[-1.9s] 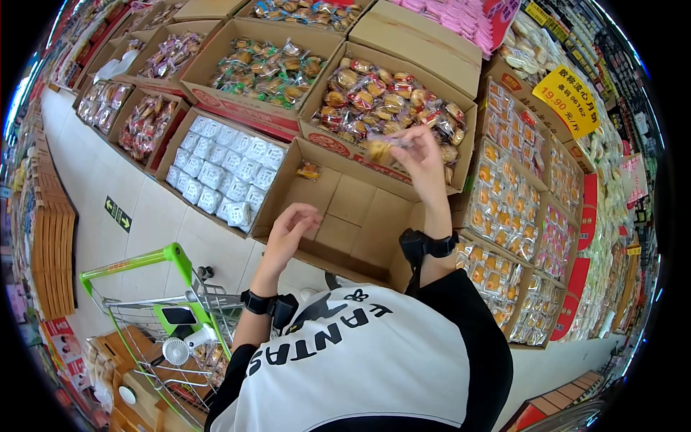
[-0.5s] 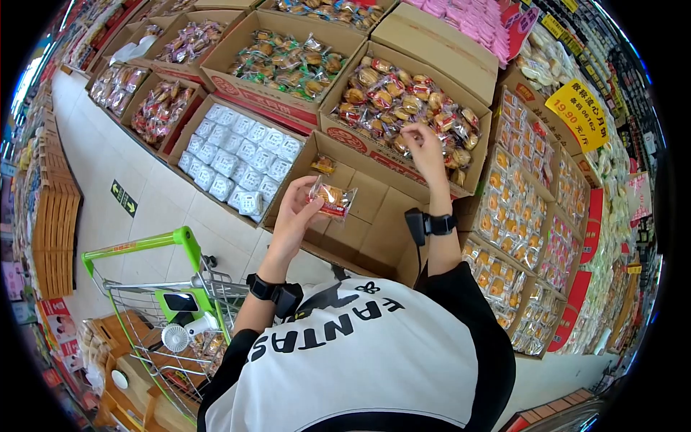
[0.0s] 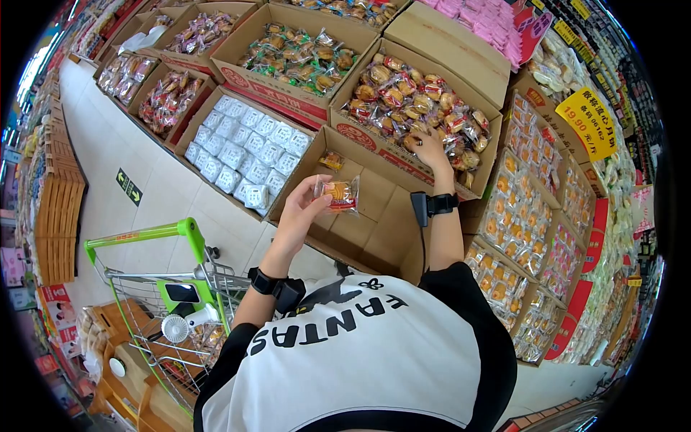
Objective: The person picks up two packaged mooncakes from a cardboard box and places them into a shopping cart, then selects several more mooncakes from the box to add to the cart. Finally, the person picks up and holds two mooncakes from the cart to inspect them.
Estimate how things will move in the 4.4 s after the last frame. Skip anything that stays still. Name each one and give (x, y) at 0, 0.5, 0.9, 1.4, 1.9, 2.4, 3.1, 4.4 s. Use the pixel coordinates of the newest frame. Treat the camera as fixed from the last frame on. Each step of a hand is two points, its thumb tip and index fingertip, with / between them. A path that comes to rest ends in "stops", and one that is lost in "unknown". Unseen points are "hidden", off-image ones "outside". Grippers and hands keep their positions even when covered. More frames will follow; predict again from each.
mooncake in clear and red wrapper: (339, 194) (340, 194) (342, 195) (344, 195) (343, 195) (319, 190) (298, 198) (226, 333)
mooncake in clear and red wrapper: hidden hidden (413, 123) (415, 119) (418, 121) (435, 138) (310, 186) (214, 323)
left hand: (330, 196)/(330, 176) (330, 193)/(330, 176) (331, 194)/(333, 177) (332, 194)/(332, 179) (332, 194)/(332, 179) (307, 190)/(309, 178) (295, 208)/(279, 196) (227, 343)/(206, 322)
right hand: (408, 141)/(412, 130) (407, 142)/(411, 126) (419, 122)/(423, 116) (430, 122)/(426, 114) (428, 119)/(434, 127) (437, 149)/(437, 122) (318, 189)/(304, 183) (238, 337)/(216, 314)

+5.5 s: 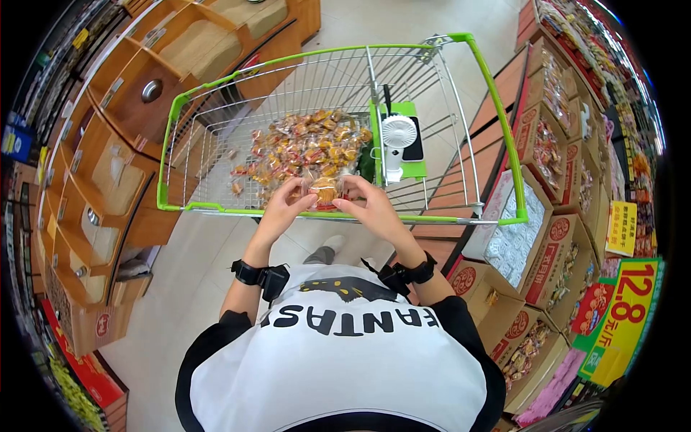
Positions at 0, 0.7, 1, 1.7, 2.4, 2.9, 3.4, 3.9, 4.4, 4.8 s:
mooncake in clear and red wrapper: (324, 195) (283, 176) hidden hidden hidden hidden hidden hidden hidden hidden
mooncake in clear and red wrapper: (324, 183) (281, 159) hidden hidden hidden hidden hidden hidden hidden hidden
left hand: (314, 193)/(312, 180) (262, 164)/(272, 166) (263, 160)/(269, 162) (369, 202)/(374, 201) (431, 223)/(435, 226) (471, 251)/(471, 255) (494, 277)/(493, 282) (505, 291)/(504, 296) (515, 302)/(513, 306) (515, 304)/(513, 308)
right hand: (337, 201)/(342, 177) (304, 184)/(309, 147) (319, 190)/(317, 157) (395, 234)/(390, 215) (473, 279)/(477, 262) (492, 333)/(499, 324) (494, 389)/(499, 386) (502, 402)/(504, 401) (501, 393)/(500, 391) (504, 387)/(504, 386)

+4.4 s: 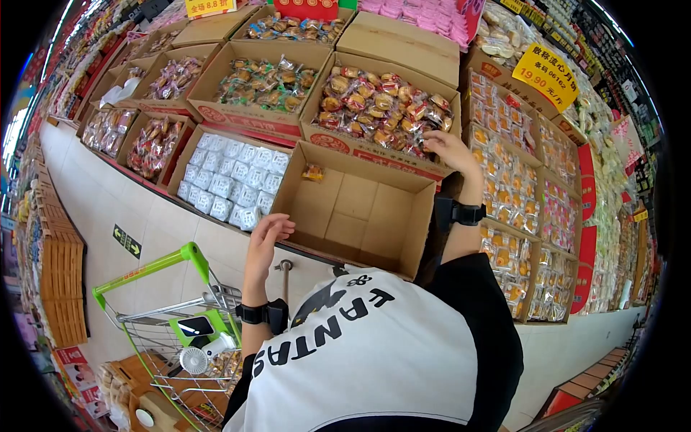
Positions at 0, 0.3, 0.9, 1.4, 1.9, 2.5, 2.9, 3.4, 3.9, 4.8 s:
mooncake in clear and red wrapper: hidden hidden (413, 109) (413, 109) (413, 112) (418, 110) (360, 120) (280, 178) (273, 193) (262, 210)
mooncake in clear and red wrapper: hidden hidden hidden hidden hidden (427, 99) (378, 107) (307, 163) (331, 156) (304, 173)
left hand: (278, 221)/(287, 215) (283, 212)/(292, 206) (292, 201)/(300, 198) (297, 202)/(305, 199) (295, 204)/(303, 201) (294, 204)/(303, 201) (304, 186)/(312, 179) (286, 183)/(284, 181) (273, 195)/(274, 183) (263, 219)/(259, 196)
right hand: (426, 140)/(424, 135) (419, 123)/(419, 119) (409, 115)/(415, 102) (406, 113)/(410, 100) (410, 109)/(413, 101) (426, 103)/(426, 96) (396, 109)/(388, 97) (326, 165)/(318, 156) (345, 146)/(349, 147) (313, 177)/(309, 149)

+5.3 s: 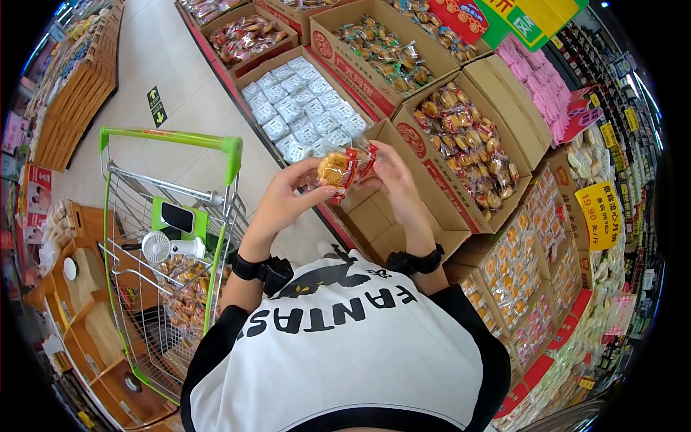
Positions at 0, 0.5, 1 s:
mooncake in clear and red wrapper: (337, 171) (261, 217) (212, 270)
mooncake in clear and red wrapper: (362, 161) (277, 204) (201, 256)
left hand: (335, 189)/(335, 167) (253, 235)/(246, 205) (214, 287)/(188, 260)
right hand: (374, 161)/(369, 140) (278, 229)/(277, 185) (221, 283)/(210, 230)

